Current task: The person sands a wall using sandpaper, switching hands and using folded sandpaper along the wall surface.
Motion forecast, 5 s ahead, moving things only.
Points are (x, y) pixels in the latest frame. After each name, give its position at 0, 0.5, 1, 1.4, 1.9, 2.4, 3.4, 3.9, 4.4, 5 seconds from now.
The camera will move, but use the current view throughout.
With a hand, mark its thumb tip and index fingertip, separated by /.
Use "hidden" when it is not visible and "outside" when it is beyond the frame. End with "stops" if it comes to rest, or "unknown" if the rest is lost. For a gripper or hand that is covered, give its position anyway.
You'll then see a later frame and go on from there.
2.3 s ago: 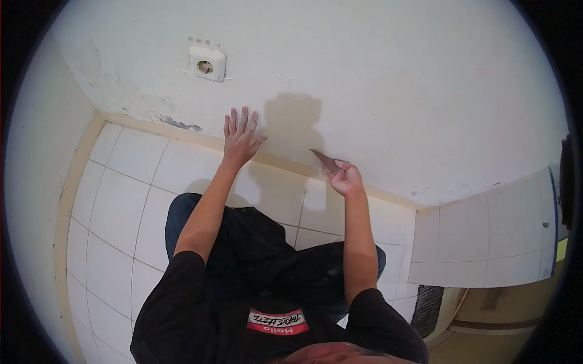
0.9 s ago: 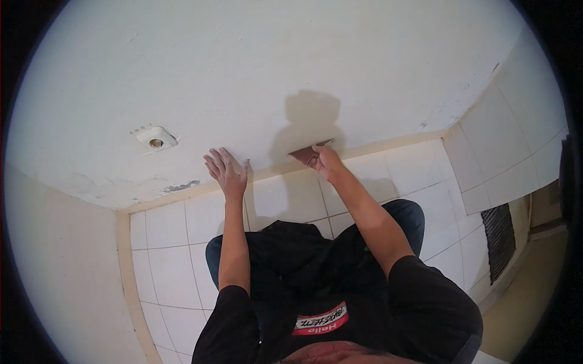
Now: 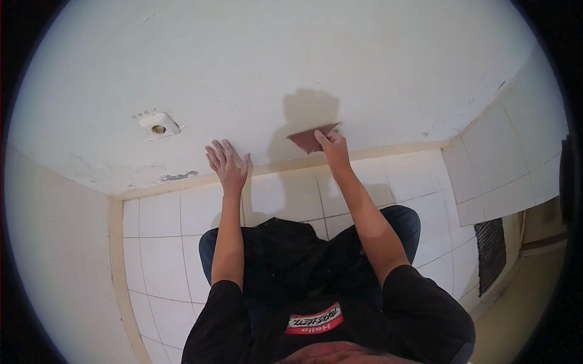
reddish-brown sandpaper: (310, 139) (309, 152) (306, 163) (305, 155) (307, 147) (306, 157) (317, 145) (306, 160) (306, 161) (310, 148)
right hand: (317, 132)/(312, 138) (316, 145)/(315, 145) (315, 153)/(313, 153) (317, 148)/(313, 145) (316, 146)/(314, 144) (315, 152)/(313, 147) (330, 141)/(326, 136) (315, 154)/(312, 152) (319, 154)/(315, 151) (325, 145)/(322, 142)

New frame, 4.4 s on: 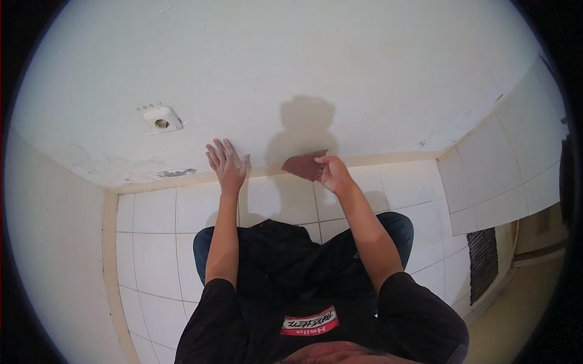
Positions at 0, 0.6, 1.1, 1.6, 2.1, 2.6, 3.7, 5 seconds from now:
reddish-brown sandpaper: (303, 166) (308, 153) (305, 156) (300, 169) (312, 153) (312, 153) (307, 159) (307, 152)
right hand: (316, 159)/(312, 156) (322, 150)/(319, 148) (318, 152)/(315, 148) (311, 162)/(308, 160) (327, 150)/(323, 146) (324, 149)/(321, 145) (319, 153)/(319, 152) (320, 151)/(318, 145)

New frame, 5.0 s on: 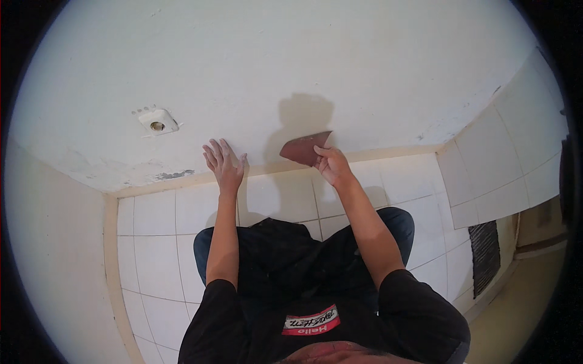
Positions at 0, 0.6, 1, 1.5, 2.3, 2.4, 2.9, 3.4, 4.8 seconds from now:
reddish-brown sandpaper: (303, 149) (305, 156) (300, 165) (305, 154) (305, 153) (304, 149) (300, 154) (302, 162) (293, 160)
right hand: (316, 148)/(314, 142) (316, 151)/(316, 147) (312, 157)/(309, 153) (318, 148)/(317, 144) (319, 148)/(317, 144) (319, 145)/(316, 142) (314, 151)/(309, 145) (314, 158)/(307, 153) (306, 152)/(304, 150)

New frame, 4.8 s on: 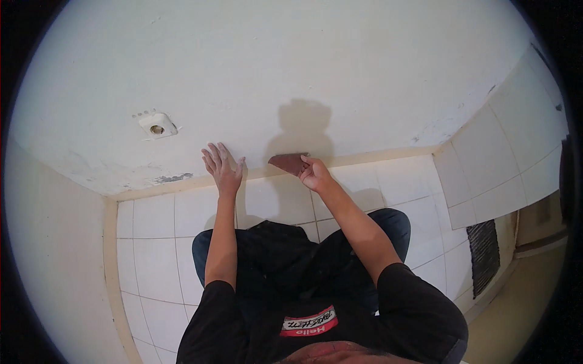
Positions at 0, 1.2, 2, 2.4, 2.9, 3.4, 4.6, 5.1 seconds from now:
reddish-brown sandpaper: (288, 164) (282, 181) (292, 169) (317, 155) (291, 174) (325, 157) (297, 163) (320, 162)
right hand: (301, 156)/(299, 154) (291, 182)/(281, 173) (298, 162)/(288, 160) (325, 150)/(310, 145) (299, 164)/(289, 162) (329, 148)/(320, 146) (305, 155)/(294, 151) (329, 154)/(322, 152)

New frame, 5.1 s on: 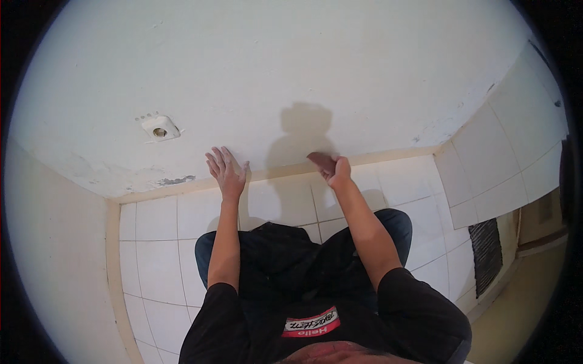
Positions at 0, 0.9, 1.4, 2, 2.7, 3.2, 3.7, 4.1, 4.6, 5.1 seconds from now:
reddish-brown sandpaper: (322, 163) (306, 172) (336, 154) (317, 154) (312, 156) (303, 174) (342, 153) (303, 160) (320, 161) (327, 153)
right hand: (331, 155)/(324, 153) (316, 163)/(306, 161) (345, 148)/(339, 144) (326, 150)/(320, 146) (322, 151)/(315, 146) (315, 163)/(308, 162) (351, 150)/(344, 144) (311, 155)/(302, 152) (329, 154)/(317, 152) (335, 150)/(328, 145)

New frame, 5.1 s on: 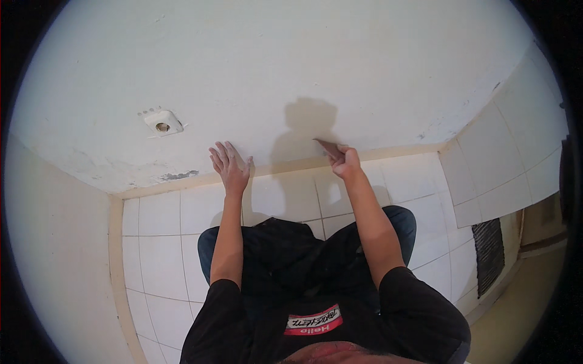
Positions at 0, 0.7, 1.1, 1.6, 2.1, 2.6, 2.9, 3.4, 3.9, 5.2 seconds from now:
reddish-brown sandpaper: (331, 149) (320, 151) (320, 161) (333, 150) (306, 157) (319, 164) (307, 154) (317, 162) (334, 151) (299, 161)
right hand: (339, 146)/(332, 141) (330, 148)/(323, 143) (330, 154)/(322, 151) (341, 146)/(333, 141) (317, 152)/(310, 147) (326, 158)/(318, 154) (317, 149)/(309, 143) (325, 155)/(317, 154) (341, 147)/(337, 143) (308, 156)/(304, 153)

